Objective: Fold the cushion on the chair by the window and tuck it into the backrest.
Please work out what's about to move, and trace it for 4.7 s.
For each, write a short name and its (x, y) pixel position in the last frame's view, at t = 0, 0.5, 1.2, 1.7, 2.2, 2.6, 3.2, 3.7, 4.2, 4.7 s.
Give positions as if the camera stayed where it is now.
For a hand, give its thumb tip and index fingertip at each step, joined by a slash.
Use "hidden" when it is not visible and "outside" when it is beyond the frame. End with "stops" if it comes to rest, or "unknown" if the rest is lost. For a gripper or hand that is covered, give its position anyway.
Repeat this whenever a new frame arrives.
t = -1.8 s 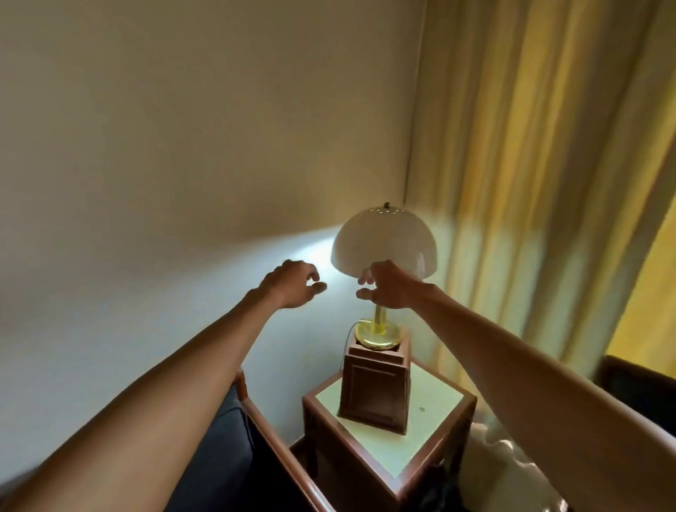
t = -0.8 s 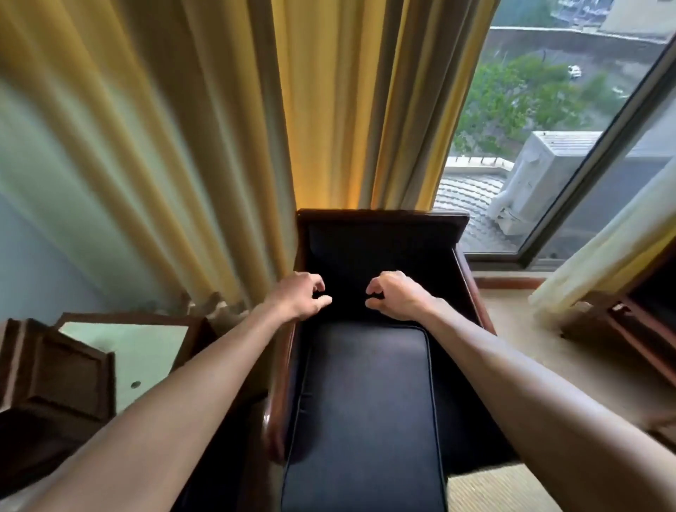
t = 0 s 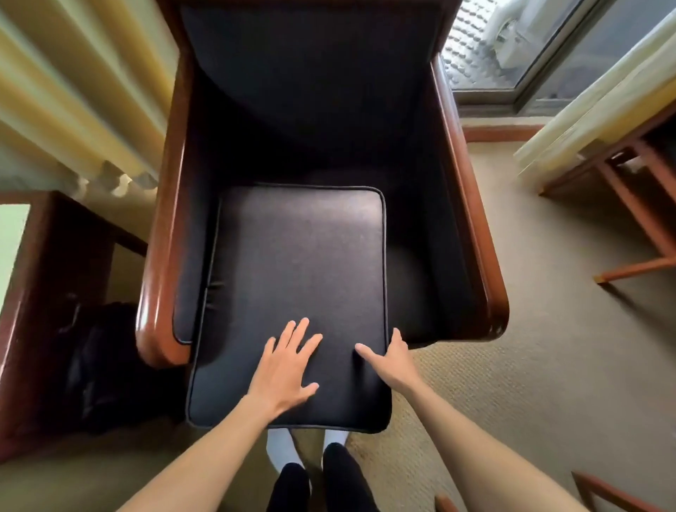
black leather chair cushion: (294, 301) (296, 303) (289, 295) (221, 223) (241, 137) (277, 53) (276, 95) (331, 122) (335, 150) (331, 143)
left hand: (317, 385)/(317, 333) (317, 391)/(316, 339) (321, 455)/(306, 339) (266, 289)/(218, 182) (307, 137)/(291, 28) (237, 7)/outside (237, 12)/outside (216, 70)/outside (238, 142)/(250, 52) (263, 162)/(279, 82)
right hand: (351, 345)/(388, 334) (356, 347)/(358, 350) (336, 328)/(349, 338) (345, 141)/(346, 173) (370, 136)/(350, 23) outside (324, 110)/(319, 37) (334, 120)/(352, 61) (349, 164)/(360, 97) (376, 170)/(379, 111)

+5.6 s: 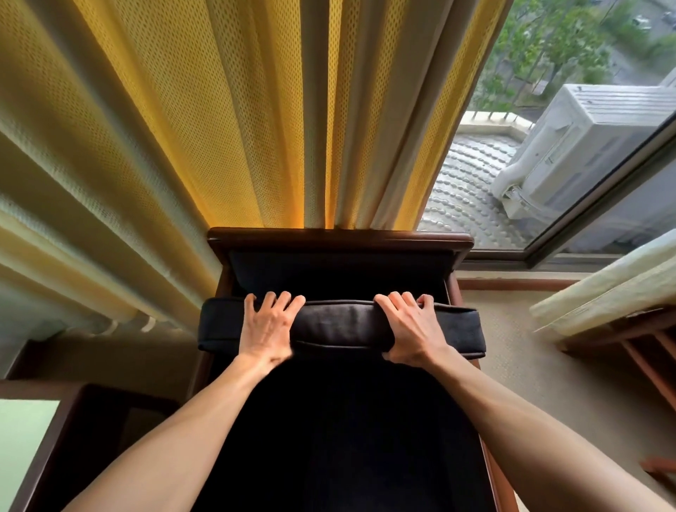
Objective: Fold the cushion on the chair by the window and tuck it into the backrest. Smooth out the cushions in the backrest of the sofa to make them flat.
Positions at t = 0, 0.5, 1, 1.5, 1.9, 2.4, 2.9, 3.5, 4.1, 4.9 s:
black leather chair cushion: (340, 336) (340, 304) (340, 290) (343, 300) (331, 339) hidden hidden hidden hidden hidden
left hand: (279, 349)/(296, 303) (285, 322)/(299, 266) (290, 297)/(302, 253) (292, 308)/(297, 261) (241, 267)/(222, 242) unknown
right hand: (384, 357)/(378, 300) (387, 326)/(390, 281) (379, 295)/(383, 254) (393, 312)/(385, 264) (306, 259)/(298, 244) unknown

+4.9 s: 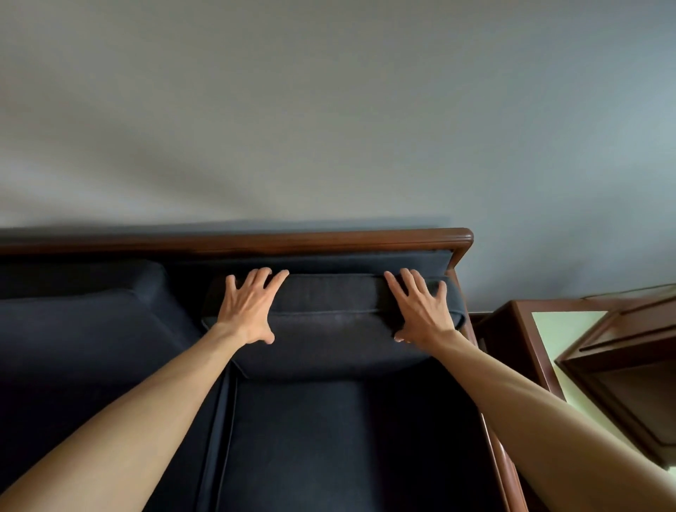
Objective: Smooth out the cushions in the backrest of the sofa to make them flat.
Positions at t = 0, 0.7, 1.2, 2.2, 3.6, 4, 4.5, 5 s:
dark navy sofa back cushion: (84, 324) (84, 324) (84, 324) (75, 326) (111, 331) stops
left hand: (272, 342)/(282, 270) (268, 304)/(266, 265) (38, 293)/(44, 241) outside outside outside outside outside
right hand: (396, 338)/(393, 272) (370, 306)/(367, 283) (78, 277)/(87, 255) (81, 331)/(89, 262) outside outside outside outside

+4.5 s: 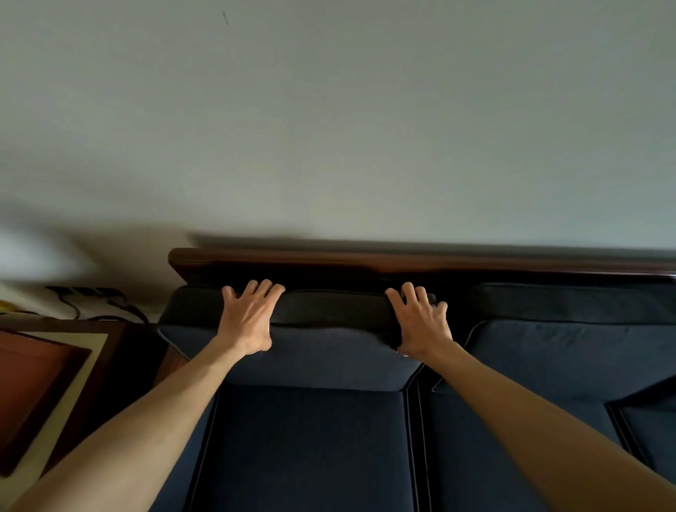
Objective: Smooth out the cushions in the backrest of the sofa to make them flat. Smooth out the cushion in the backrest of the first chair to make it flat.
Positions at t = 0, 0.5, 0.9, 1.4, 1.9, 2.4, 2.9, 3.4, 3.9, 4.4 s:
left hand: (262, 342)/(278, 286) (266, 328)/(281, 269) (281, 326)/(279, 281) outside unknown
right hand: (398, 352)/(393, 290) (403, 330)/(398, 273) (368, 324)/(368, 295) (214, 395)/(201, 339) unknown

